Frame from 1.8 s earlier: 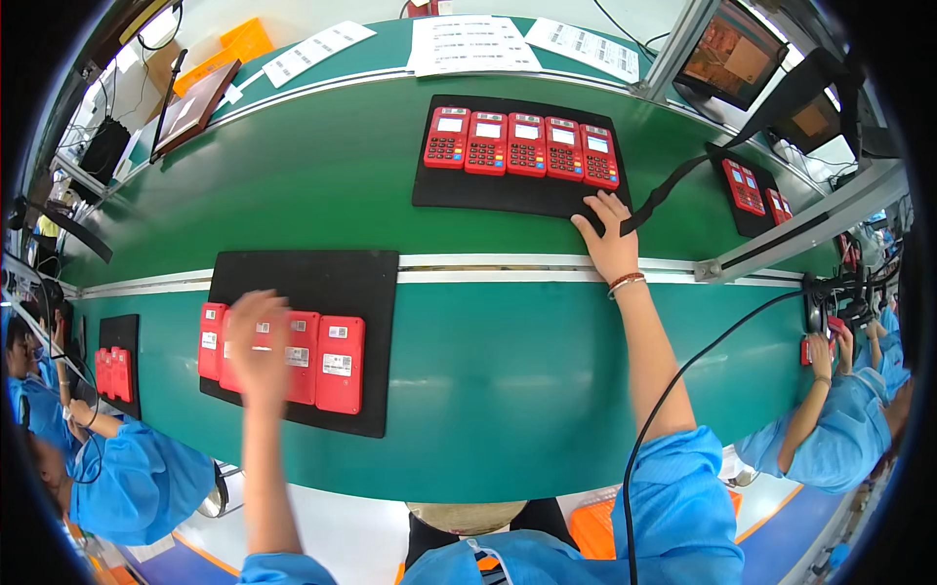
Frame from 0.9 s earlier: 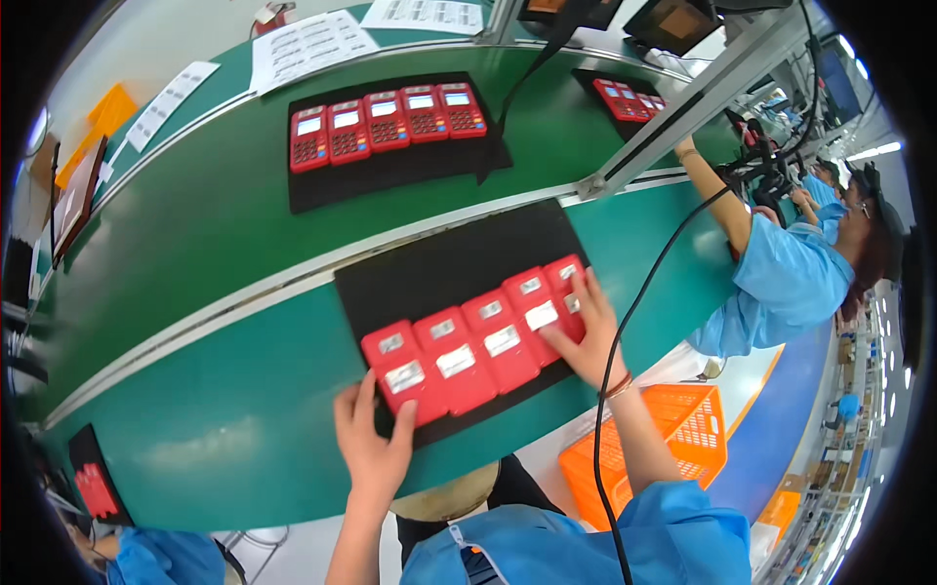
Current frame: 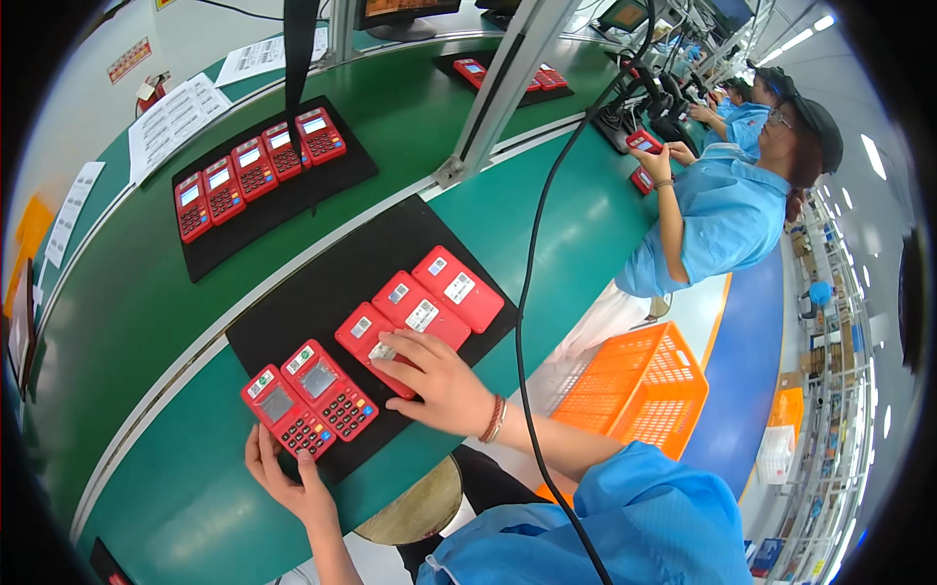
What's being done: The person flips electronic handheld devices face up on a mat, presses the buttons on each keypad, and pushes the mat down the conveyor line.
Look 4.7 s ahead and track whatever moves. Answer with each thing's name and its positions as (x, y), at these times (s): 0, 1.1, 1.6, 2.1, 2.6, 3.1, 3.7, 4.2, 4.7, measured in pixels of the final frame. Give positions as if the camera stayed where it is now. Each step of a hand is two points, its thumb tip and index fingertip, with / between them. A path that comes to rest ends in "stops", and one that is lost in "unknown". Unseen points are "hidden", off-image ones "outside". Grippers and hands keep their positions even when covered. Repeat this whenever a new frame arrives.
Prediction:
red card terminal: (458, 288) (447, 288) (455, 288) (446, 305) (437, 296) stops
red card terminal: (382, 348) (355, 348) stops
red card terminal: (329, 390) (329, 390) (329, 390) (316, 377) stops
left hand: (302, 448)/(259, 422) (345, 447)/(280, 418) (348, 440)/(286, 414) (329, 429)/(273, 400) (323, 440)/(295, 418) (323, 439)/(314, 413) (370, 432)/(335, 385) (367, 429)/(334, 379) (358, 430)/(326, 381)
right hand: (394, 402)/(373, 369) (456, 324)/(441, 280) (471, 293)/(473, 259) (453, 357)/(463, 282) (469, 350)/(467, 303) (474, 337)/(458, 310) (449, 373)/(432, 324) (443, 371)/(426, 323) (436, 377)/(415, 326)

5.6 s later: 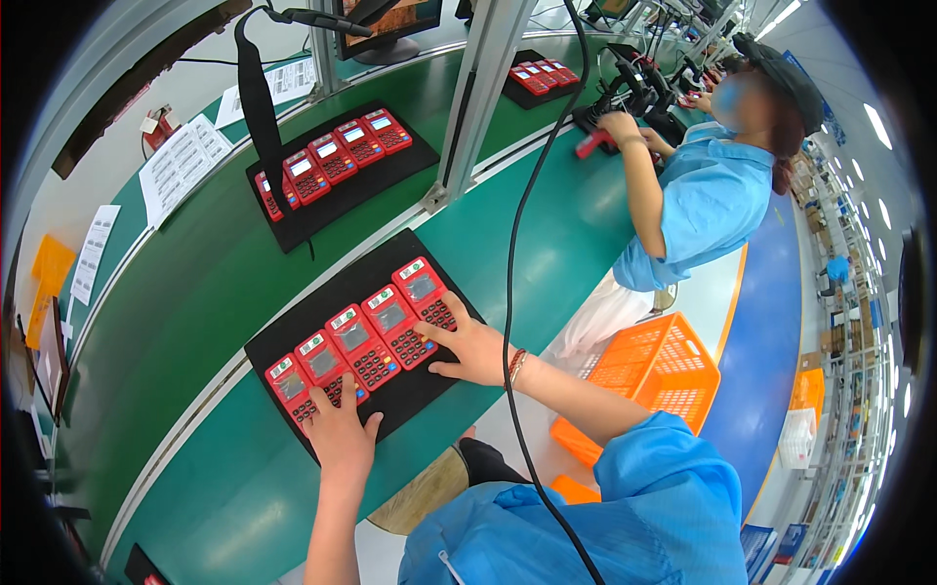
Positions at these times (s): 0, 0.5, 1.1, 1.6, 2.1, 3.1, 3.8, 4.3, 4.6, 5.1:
round wooden stool: (419, 488) (419, 488) (419, 488) (419, 488) (419, 488) (419, 488) (444, 504) (444, 513) (476, 494) (458, 510)
right hand: (437, 370)/(415, 325) (437, 369)/(414, 324) (440, 366)/(420, 324) (442, 364)/(422, 323) (422, 374)/(406, 338) (439, 344)/(419, 315) (427, 364)/(405, 335) (405, 376)/(384, 346) (412, 364)/(393, 332) (412, 367)/(393, 336)

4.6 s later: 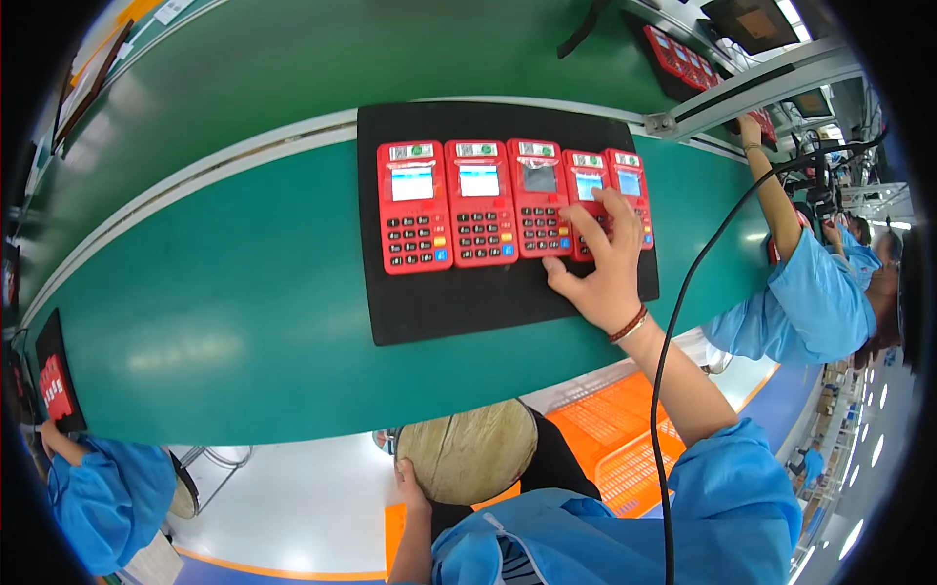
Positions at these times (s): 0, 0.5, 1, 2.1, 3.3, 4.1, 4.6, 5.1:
left hand: (396, 461)/(392, 454) (461, 404)/(449, 394) (445, 406)/(438, 402) (339, 408)/(324, 391) (383, 305)/(376, 288) (415, 303)/(407, 288) (412, 306)/(402, 294) (421, 300)/(411, 290)
right hand: (544, 264)/(559, 213) (544, 268)/(558, 217) (536, 277)/(548, 224) (529, 296)/(536, 240) (515, 288)/(529, 226) (568, 430)/(563, 434) (496, 452)/(490, 459) (500, 450)/(494, 457)

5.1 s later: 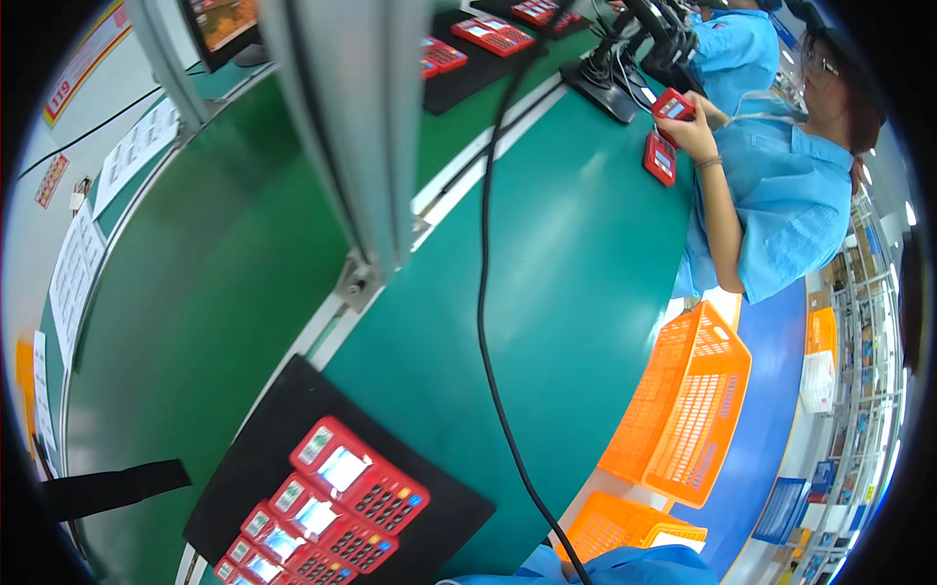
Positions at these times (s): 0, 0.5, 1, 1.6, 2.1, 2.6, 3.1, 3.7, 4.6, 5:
left hand: (371, 514)/(361, 505) (372, 512)/(364, 504) (391, 567)/(383, 560) outside (285, 561)/(231, 548) (289, 565)/(235, 552) (286, 565)/(231, 553) (279, 557)/(226, 546) (301, 571)/(235, 556) (297, 572)/(236, 557)
right hand: (545, 532)/(545, 537) (547, 525)/(548, 530) (543, 473)/(543, 478) outside (348, 562)/(313, 557) (371, 539)/(341, 532) (397, 505)/(369, 497) (416, 447)/(408, 423) (371, 530)/(346, 528) (364, 544)/(335, 540)

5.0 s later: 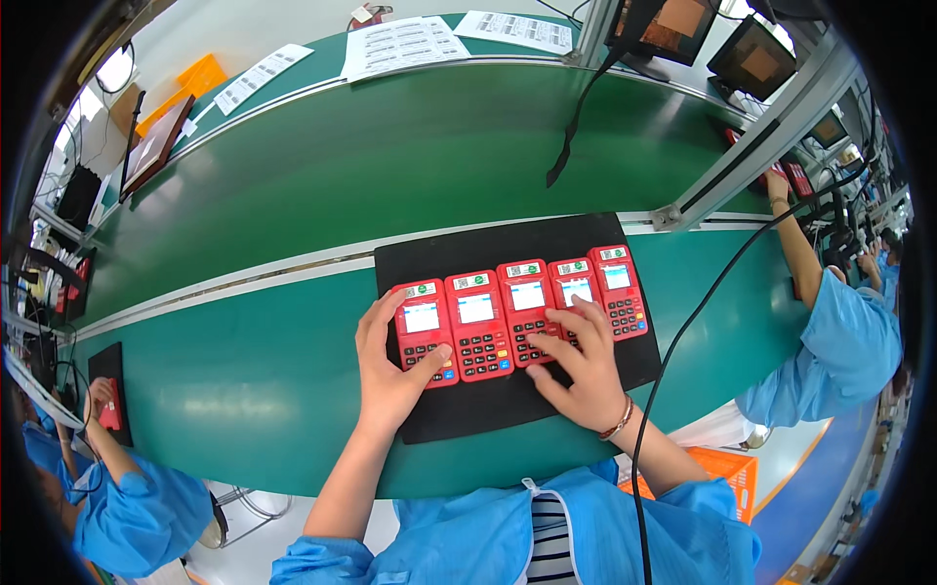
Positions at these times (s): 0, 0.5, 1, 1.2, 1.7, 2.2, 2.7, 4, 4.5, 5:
left hand: (442, 352)/(404, 295) (440, 355)/(405, 296) (439, 378)/(414, 314) (436, 363)/(410, 307) (437, 380)/(411, 308) (456, 346)/(434, 297) (537, 354)/(530, 279) (536, 356)/(538, 289) (562, 376)/(567, 327) (555, 375)/(562, 347)
right hand: (538, 367)/(535, 341) (509, 379)/(503, 352) (508, 395)/(499, 371) (504, 391)/(493, 354) (506, 397)/(498, 373) (616, 324)/(632, 286) (592, 338)/(619, 273) (598, 343)/(623, 271) (632, 307)/(637, 269) (623, 323)/(635, 279)

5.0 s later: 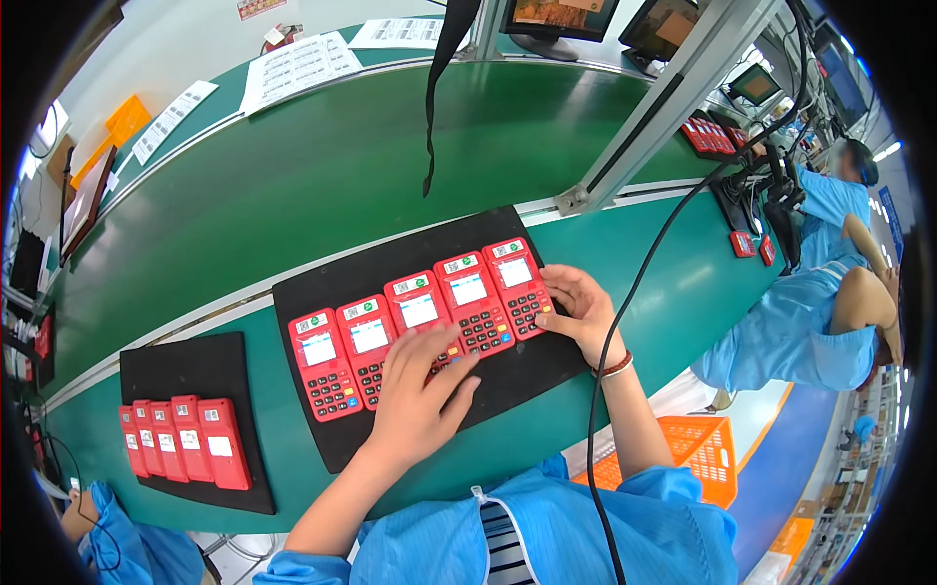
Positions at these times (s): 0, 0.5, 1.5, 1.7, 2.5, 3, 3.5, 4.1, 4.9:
black mat: (425, 331) (425, 331) (355, 151) (379, 148) (386, 137) stops
red card terminal: (520, 288) (520, 288) (428, 118) (453, 119) (458, 107) stops
red card terminal: (474, 306) (474, 306) (390, 125) (415, 124) (423, 115) stops
red card terminal: (425, 323) (425, 323) (353, 138) (377, 136) (386, 126) stops
red card terminal: (373, 350) (373, 350) (317, 155) (339, 149) (351, 138) stops
red card terminal: (324, 364) (324, 364) (279, 169) (299, 161) (312, 151) stops
black mat: (193, 418) (193, 418) (193, 418) (193, 418) (412, 335) (426, 319) stops
red card terminal: (223, 443) (223, 443) (223, 443) (223, 443) (535, 301) (540, 304) (540, 304) (540, 304) (544, 296)
red card terminal: (192, 437) (192, 437) (192, 437) (192, 437) (482, 334) (486, 321) stops
red card terminal: (168, 440) (168, 440) (168, 440) (168, 440) (445, 344) (456, 322) (456, 322) (430, 326) (408, 333)
red card terminal: (148, 437) (148, 437) (148, 437) (174, 433) (383, 384) (374, 388) (376, 370) (371, 360) (371, 360)
red card terminal: (132, 440) (132, 440) (132, 440) (132, 440) (339, 412) (295, 397) (337, 412) (322, 367) (309, 354)
left hand: (465, 383)/(465, 355) (357, 457)/(358, 454) (298, 233)/(291, 220) (169, 304)/(156, 293) (350, 379)/(314, 352) (342, 390)/(303, 345) (384, 420)/(360, 391) (370, 445)/(330, 385) (359, 399)/(349, 356)
right hand: (535, 316)/(543, 268) (538, 317)/(543, 277) (458, 186)/(458, 172) (467, 196)/(467, 171) (534, 307)/(560, 265) (409, 387)/(396, 343) (439, 365)/(428, 331) (451, 373)/(447, 335) (496, 329)/(491, 296)

